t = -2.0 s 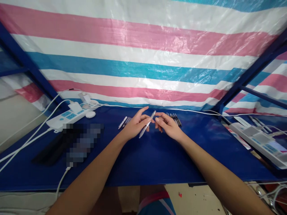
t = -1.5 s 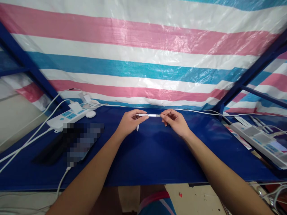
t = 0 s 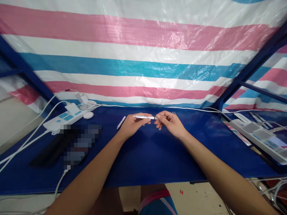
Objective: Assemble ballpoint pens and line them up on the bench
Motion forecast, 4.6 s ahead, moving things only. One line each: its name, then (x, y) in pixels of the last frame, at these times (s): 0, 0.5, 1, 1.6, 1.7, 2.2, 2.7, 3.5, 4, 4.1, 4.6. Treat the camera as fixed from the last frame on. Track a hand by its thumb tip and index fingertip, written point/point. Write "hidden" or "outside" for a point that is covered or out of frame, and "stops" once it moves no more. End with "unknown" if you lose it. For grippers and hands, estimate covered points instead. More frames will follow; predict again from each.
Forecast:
white pen barrel: (143, 117) (142, 116) (138, 111) (137, 111) (140, 111) (123, 112) (120, 117) hidden hidden hidden hidden
grey pen tip with refill: (157, 118) (156, 117) (156, 116) (155, 114) (155, 114) (156, 114) (155, 112) (162, 117) (161, 111) (162, 113) (162, 115)
left hand: (150, 119)/(151, 116) (149, 118)/(150, 116) (143, 111)/(144, 111) (139, 109)/(139, 114) (138, 110)/(138, 113) (122, 103)/(123, 107) (122, 111)/(123, 112) (129, 111)/(130, 110) (129, 113)/(129, 111) (130, 114)/(127, 111) (129, 112)/(126, 112)
right hand: (157, 118)/(157, 118) (157, 118)/(157, 116) (157, 119)/(159, 116) (158, 118)/(160, 115) (159, 118)/(160, 115) (159, 118)/(160, 116) (159, 115)/(160, 115) (158, 121)/(161, 118) (159, 117)/(160, 113) (159, 117)/(161, 110) (162, 118)/(163, 112)

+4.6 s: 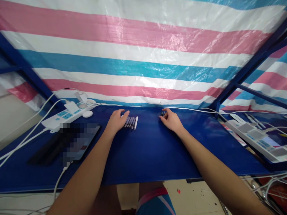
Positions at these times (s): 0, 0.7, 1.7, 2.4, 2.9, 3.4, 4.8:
white pen barrel: hidden hidden (116, 116) (132, 127) (132, 127) (129, 131) (137, 112)
left hand: (128, 112)/(125, 111) (126, 112)/(125, 110) (118, 118)/(115, 110) (119, 112)/(123, 109) (124, 109)/(128, 108) (125, 109)/(129, 109) (143, 114)/(140, 108)
right hand: (161, 118)/(161, 112) (162, 114)/(162, 113) (165, 112)/(165, 113) (163, 113)/(163, 116) (147, 129)/(142, 123) (132, 135)/(124, 134) (158, 118)/(161, 119)

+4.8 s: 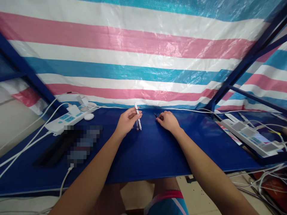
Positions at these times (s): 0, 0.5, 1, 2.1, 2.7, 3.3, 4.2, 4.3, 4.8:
white pen barrel: (137, 113) (137, 114) (139, 115) (142, 118) (141, 117) (140, 116) (137, 114) stops
grey pen tip with refill: (158, 118) (152, 116) (153, 111) (154, 116) (152, 115) (151, 115) (148, 115) stops
left hand: (143, 116)/(140, 110) (141, 114)/(139, 111) (141, 117)/(141, 114) (144, 120)/(145, 117) (144, 119)/(144, 116) stops
right hand: (157, 119)/(160, 120) (154, 117)/(155, 118) (155, 113)/(154, 113) (151, 120)/(152, 114) (154, 113)/(154, 113) (155, 113)/(153, 115) (152, 114)/(151, 118) (151, 117)/(151, 118) (150, 116)/(150, 120)

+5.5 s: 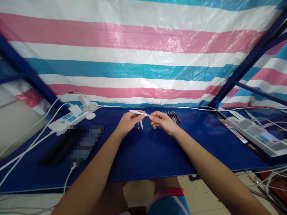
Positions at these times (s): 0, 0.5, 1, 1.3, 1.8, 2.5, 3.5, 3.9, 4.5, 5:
white pen barrel: (139, 113) (139, 113) (140, 113) (141, 113) (143, 114) (143, 114) (137, 111) (117, 114) (118, 116) (118, 116)
grey pen tip with refill: (150, 116) (150, 116) (150, 116) (150, 118) (147, 125) (147, 124) (141, 122) hidden hidden hidden
left hand: (145, 116)/(145, 114) (146, 117)/(146, 114) (146, 117)/(146, 115) (146, 116)/(146, 115) (145, 115)/(141, 105) (144, 116)/(138, 103) (136, 110)/(132, 101) (119, 116)/(119, 111) (126, 118)/(122, 120) (127, 112)/(125, 115)
right hand: (151, 118)/(150, 119) (150, 119)/(150, 118) (150, 117)/(149, 119) (150, 116)/(149, 123) (148, 117)/(146, 124) (148, 117)/(147, 124) (148, 116)/(145, 124) (148, 116)/(145, 125) (151, 112)/(147, 122) (164, 108)/(166, 113)

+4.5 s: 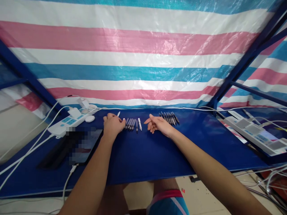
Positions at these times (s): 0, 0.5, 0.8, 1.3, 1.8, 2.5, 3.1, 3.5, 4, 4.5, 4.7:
white pen barrel: (124, 121) (125, 118) (128, 115) (136, 117) (136, 117) (136, 118) (140, 121) stops
grey pen tip with refill: (161, 115) (163, 117) (161, 116) (153, 112) (150, 116) (151, 115) (153, 119) (153, 119) stops
left hand: (125, 120)/(122, 122) (126, 114)/(124, 117) (130, 109)/(130, 112) (141, 116)/(140, 116) (141, 117)/(139, 116) (141, 118)/(140, 116) (145, 122)/(145, 119) stops
right hand: (150, 114)/(146, 124) (163, 110)/(164, 114) (160, 119)/(163, 120) (155, 115)/(155, 116) (152, 118)/(154, 118) (154, 116)/(155, 115) (150, 122)/(151, 119) (150, 121)/(150, 120) (149, 121)/(150, 120) (151, 116)/(153, 125) (151, 116)/(152, 124)

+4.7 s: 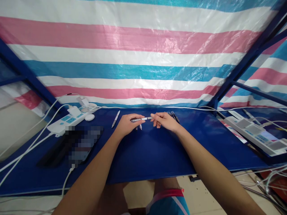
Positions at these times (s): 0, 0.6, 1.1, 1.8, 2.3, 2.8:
white pen barrel: (139, 119) (137, 115) (136, 114) (137, 114) (136, 115) (122, 111)
grey pen tip with refill: (151, 118) (149, 117) (149, 117) (149, 119) (138, 124) hidden
left hand: (145, 121)/(144, 118) (143, 118)/(142, 115) (143, 118)/(144, 115) (144, 118)/(143, 114) (137, 114)/(134, 104) (122, 116)/(124, 115)

